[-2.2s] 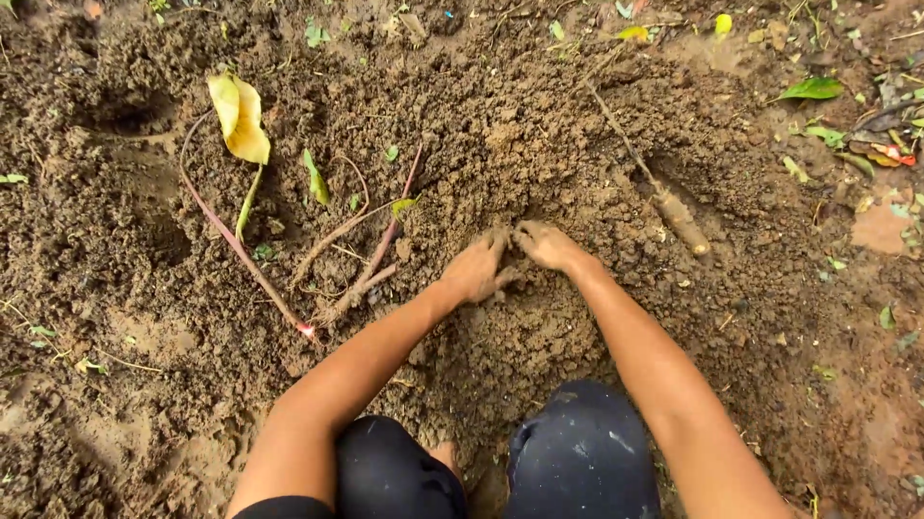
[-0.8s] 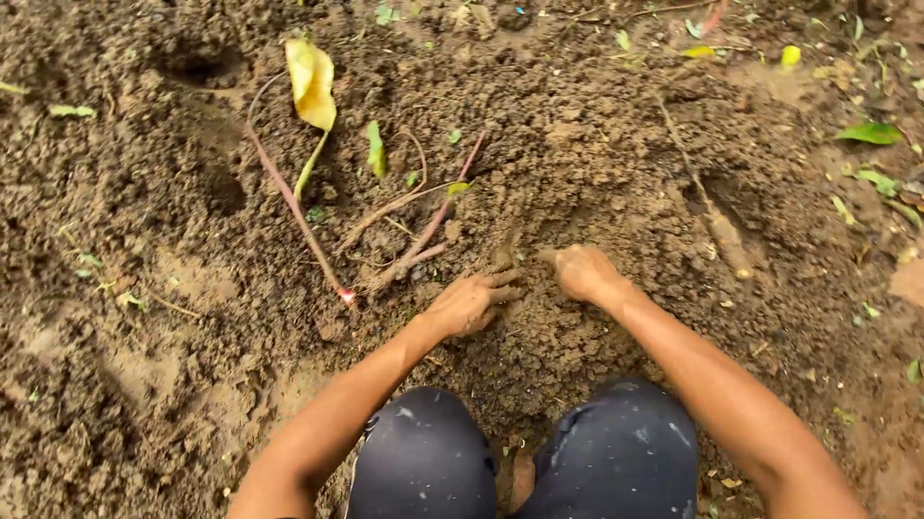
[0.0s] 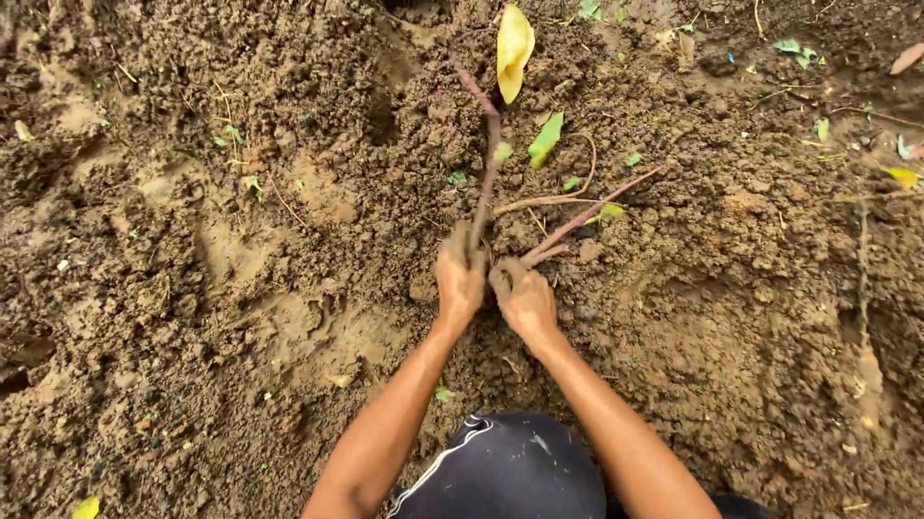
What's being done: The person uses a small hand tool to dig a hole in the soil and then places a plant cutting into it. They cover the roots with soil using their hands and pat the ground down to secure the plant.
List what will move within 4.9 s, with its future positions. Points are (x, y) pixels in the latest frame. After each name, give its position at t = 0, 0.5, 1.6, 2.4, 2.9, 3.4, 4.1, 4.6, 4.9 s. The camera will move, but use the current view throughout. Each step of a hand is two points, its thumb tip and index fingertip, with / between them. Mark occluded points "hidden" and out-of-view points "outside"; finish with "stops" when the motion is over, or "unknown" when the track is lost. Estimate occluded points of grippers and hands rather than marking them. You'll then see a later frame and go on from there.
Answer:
bunch of taro cuttings with purple stems and a yellow leaf: (494, 176) (568, 154) (802, 162) (904, 196) (745, 232) (723, 248) (697, 268) (683, 272) (691, 268)
left hand: (474, 255)/(478, 235) (541, 254)/(537, 213) (912, 245)/(892, 222) outside (758, 302)/(763, 278) (698, 323)/(712, 290) (678, 320)/(710, 293) (666, 325)/(681, 303) (674, 330)/(688, 301)
right hand: (492, 284)/(489, 273) (534, 269)/(544, 255) (855, 304)/(893, 274) (832, 304)/(900, 256) (702, 318)/(726, 296) (725, 312)/(709, 317) (760, 239)/(792, 200) (760, 303)/(760, 283) (804, 310)/(775, 290)

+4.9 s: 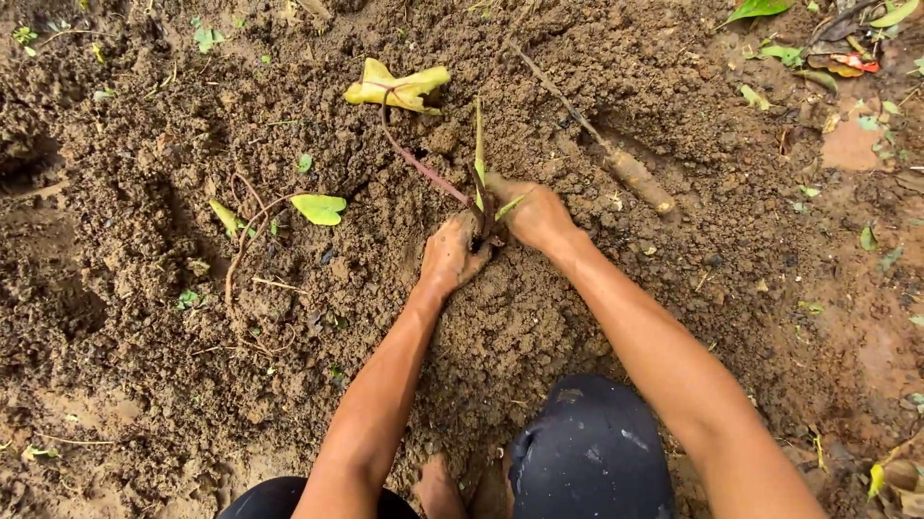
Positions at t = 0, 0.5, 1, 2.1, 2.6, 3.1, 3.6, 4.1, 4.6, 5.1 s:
left hand: (481, 259)/(473, 227) (481, 262)/(470, 221) (478, 255)/(472, 223) (478, 253)/(475, 217) (482, 256)/(474, 218) (479, 248)/(467, 211) (474, 254)/(464, 220) (480, 389)/(493, 332) (442, 324)/(485, 295) (428, 279)/(451, 215)
right hand: (504, 193)/(482, 189) (530, 197)/(525, 156) (528, 248)/(515, 215) (515, 281)/(536, 228) (524, 197)/(522, 161) (499, 167)/(498, 150) (472, 235)/(475, 217) stops

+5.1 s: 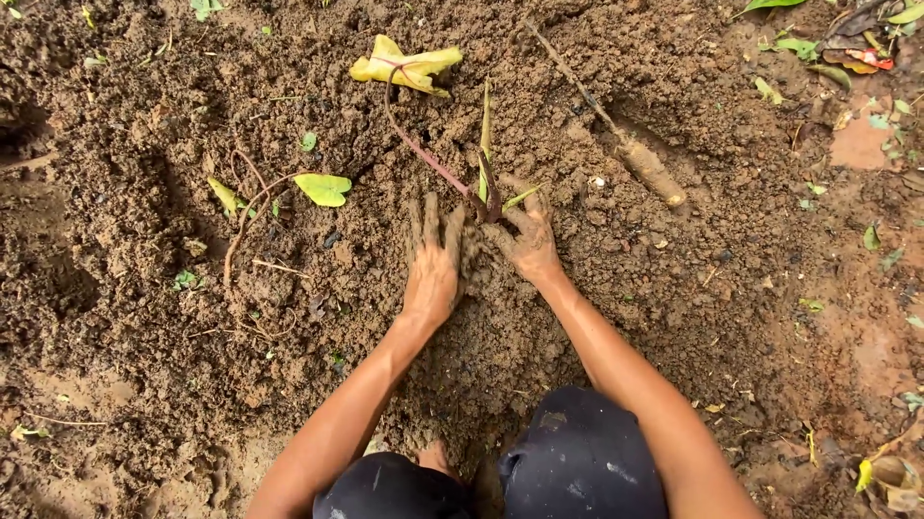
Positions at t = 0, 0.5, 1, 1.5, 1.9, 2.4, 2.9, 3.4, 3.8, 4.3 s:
left hand: (431, 269)/(457, 203) (414, 261)/(359, 224) (457, 247)/(379, 207) (448, 199)/(457, 164) (454, 141)/(397, 90) (481, 217)/(491, 191) (505, 332)/(483, 265) (505, 340)/(460, 268) (452, 288)/(443, 225) (451, 153)/(444, 136)
right hand: (482, 225)/(480, 206) (480, 228)/(481, 208) (478, 229)/(479, 217) (481, 230)/(484, 221) (487, 227)/(505, 188) (484, 228)/(484, 215) (505, 268)/(505, 230) (493, 326)/(533, 261) (519, 272)/(510, 250) (508, 161)/(517, 114)

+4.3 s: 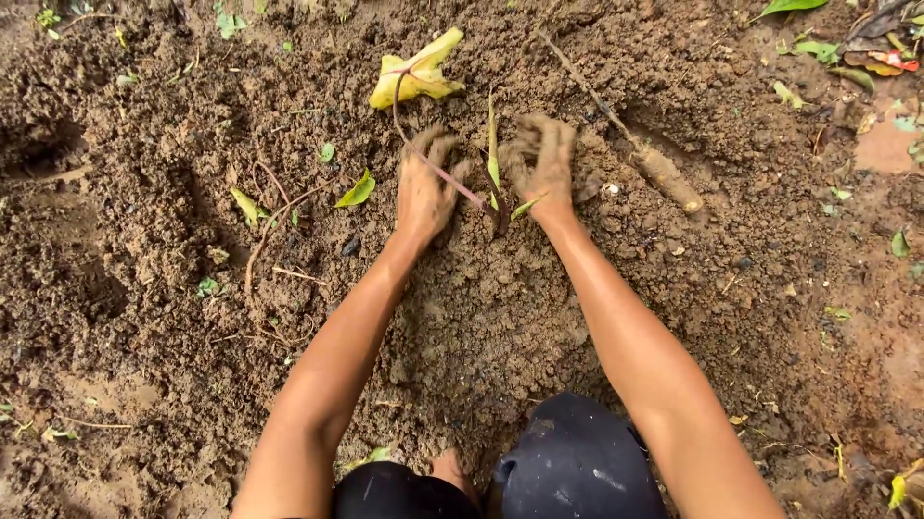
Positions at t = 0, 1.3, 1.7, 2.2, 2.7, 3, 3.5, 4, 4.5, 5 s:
muddy hand fork with wooden handle: (615, 123) (615, 123) (615, 123) (615, 123) (615, 123) (615, 123) (615, 123) (615, 123) (605, 118) (693, 118)
left hand: (463, 159)/(457, 142) (493, 260)/(467, 218) (414, 288)/(384, 251) (435, 297)/(400, 253) (445, 239)/(435, 192) (436, 177)/(459, 142) (467, 131)/(494, 127) (472, 312)/(475, 235) (664, 186)/(661, 163) (740, 162)/(701, 156)
right hand: (520, 166)/(529, 119) (515, 251)/(518, 211) (604, 268)/(637, 220) (620, 280)/(663, 264) (564, 268)/(597, 229) (540, 214)/(539, 173) (501, 162)/(484, 121) (539, 272)/(532, 245) (639, 179)/(642, 142) (725, 218)/(718, 187)

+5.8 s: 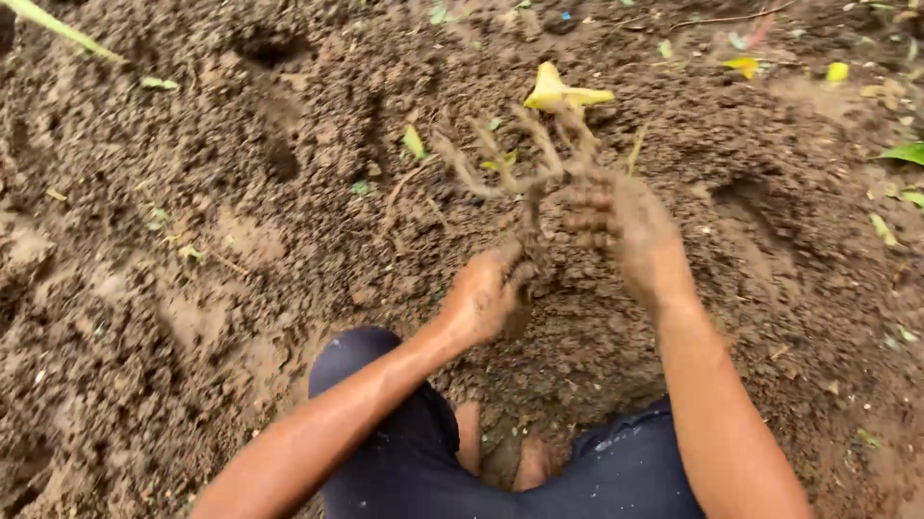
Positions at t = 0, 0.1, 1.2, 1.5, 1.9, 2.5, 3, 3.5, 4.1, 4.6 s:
muddy hand fork with wooden handle: (530, 223) (530, 249) (513, 324) (517, 316) (514, 303) (508, 294) (520, 293) stops
left hand: (518, 286)/(524, 249) (519, 299)/(529, 265) (510, 312)/(527, 316) (512, 314)/(507, 297) (513, 286)/(526, 314) (506, 285)/(514, 285) (519, 269)/(536, 286) (529, 270)/(535, 272) (531, 274)/(521, 258) (522, 263)/(526, 261)
right hand: (621, 179)/(586, 171) (617, 170)/(576, 160) (578, 246)/(572, 237) (575, 246)/(555, 233) (549, 260)/(530, 258) (572, 251)/(563, 231) (575, 259)/(550, 250) (609, 253)/(581, 230) (544, 290)/(541, 247) (559, 253)/(546, 241)

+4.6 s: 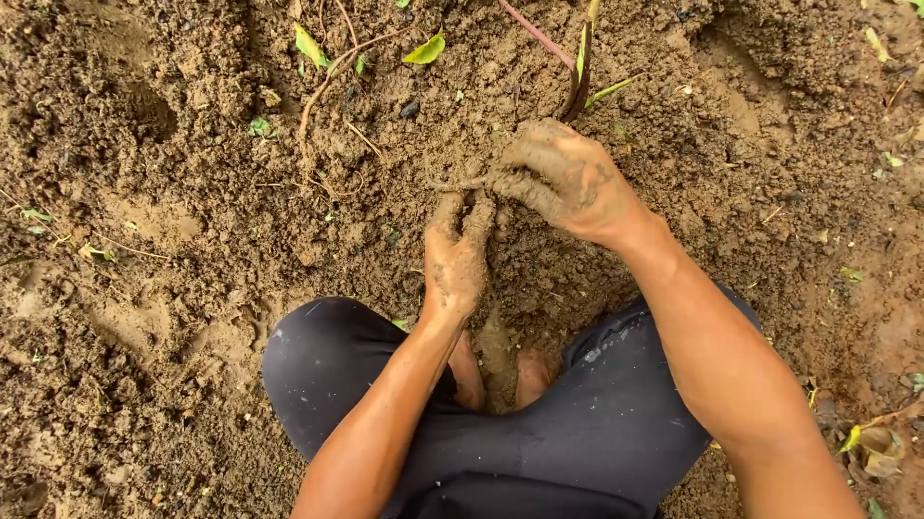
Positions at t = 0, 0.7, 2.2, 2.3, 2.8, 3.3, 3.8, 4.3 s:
muddy hand fork with wooden handle: (482, 231) (478, 235) (508, 216) (518, 175) (441, 112) (425, 133) (459, 87) (498, 54)
left hand: (475, 196)/(480, 192) (480, 209)/(477, 183) (488, 139)/(504, 134) (493, 101)/(507, 90) (303, 12)/(315, 1) (257, 41)/(255, 26) (501, 124)/(476, 93) (551, 89)/(534, 65)
right hand: (520, 179)/(500, 163) (541, 144)/(548, 158) (535, 210)/(502, 171) (507, 201)/(485, 187) (531, 182)/(520, 155) (530, 243)/(527, 157) (534, 202)/(527, 136) (536, 176)/(553, 115)

